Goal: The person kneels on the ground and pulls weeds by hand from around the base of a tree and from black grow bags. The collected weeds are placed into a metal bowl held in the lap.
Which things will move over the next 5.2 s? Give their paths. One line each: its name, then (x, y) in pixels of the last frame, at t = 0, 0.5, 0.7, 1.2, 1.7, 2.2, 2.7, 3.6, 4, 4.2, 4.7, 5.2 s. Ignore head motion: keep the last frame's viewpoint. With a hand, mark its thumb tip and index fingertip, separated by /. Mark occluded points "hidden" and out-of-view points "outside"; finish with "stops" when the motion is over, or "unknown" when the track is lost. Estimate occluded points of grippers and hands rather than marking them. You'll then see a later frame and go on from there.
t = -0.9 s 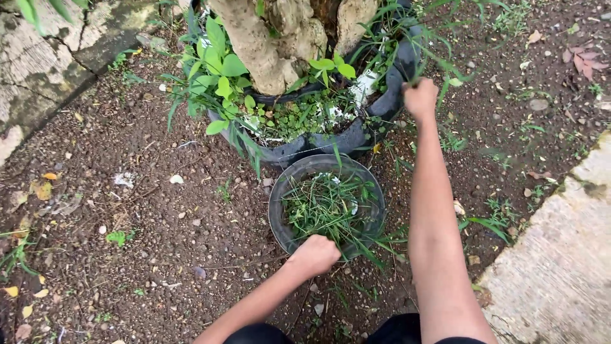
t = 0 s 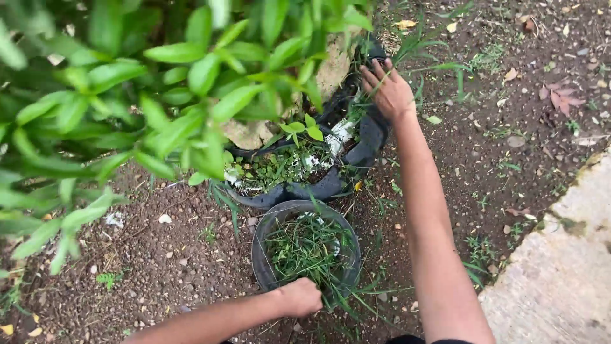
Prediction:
round dark gray bowl: (305, 251) (308, 248) (308, 247) (306, 245) (311, 256) (311, 251) (312, 269) (315, 278) (303, 311) stops
bunch of long grass weeds: (411, 59) (411, 77) (408, 77) (406, 91) (391, 140) (380, 167) (447, 189) (347, 240) (344, 251) (345, 252) (336, 243) (334, 215)
left hand: (310, 305)/(304, 308) (312, 299)/(305, 304) (314, 298)/(305, 303) (316, 293)/(308, 298) (317, 287)/(312, 294) (321, 279)/(320, 282) (317, 285)/(316, 286) (314, 292)/(311, 282) (328, 304)/(335, 275) (347, 309)/(339, 277) (317, 244)/(306, 226) (308, 238)/(305, 232)
right hand: (373, 92)/(364, 78) (378, 77)/(360, 59) (371, 77)/(354, 63) (373, 73)/(378, 78) (379, 118)/(380, 120) (380, 148)/(384, 152) (464, 151)/(447, 164) (334, 252)/(333, 253) (323, 258)/(326, 255) (321, 242)/(322, 245) (382, 232)/(395, 216) (321, 285)/(321, 289)

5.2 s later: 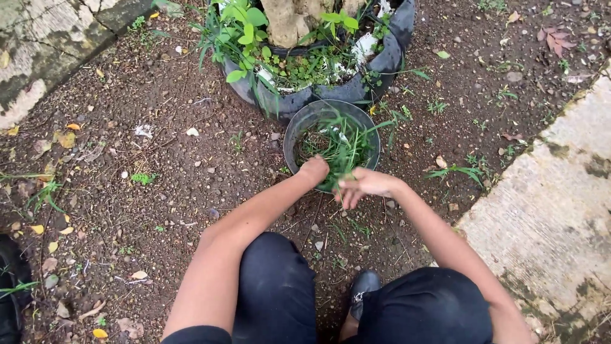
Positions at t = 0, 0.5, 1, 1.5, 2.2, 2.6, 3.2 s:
round dark gray bowl: (331, 145) (333, 153) (328, 173) (230, 161) (154, 67) (153, 57) (152, 49)
bunch of long grass weeds: (346, 151) (342, 151) (330, 146) (246, 144) (204, 91) (211, 88) (208, 83)
left hand: (321, 169)/(318, 165) (346, 203)/(326, 192) (334, 204)/(334, 205) (266, 191)/(265, 189) (209, 127)/(211, 130) (218, 120)/(220, 124) (215, 118)/(216, 123)
right hand: (339, 182)/(337, 190) (334, 186)/(338, 177) (326, 179)/(327, 174) (267, 166)/(267, 158) (233, 93)/(235, 91) (268, 62)/(282, 42) (264, 66)/(269, 40)

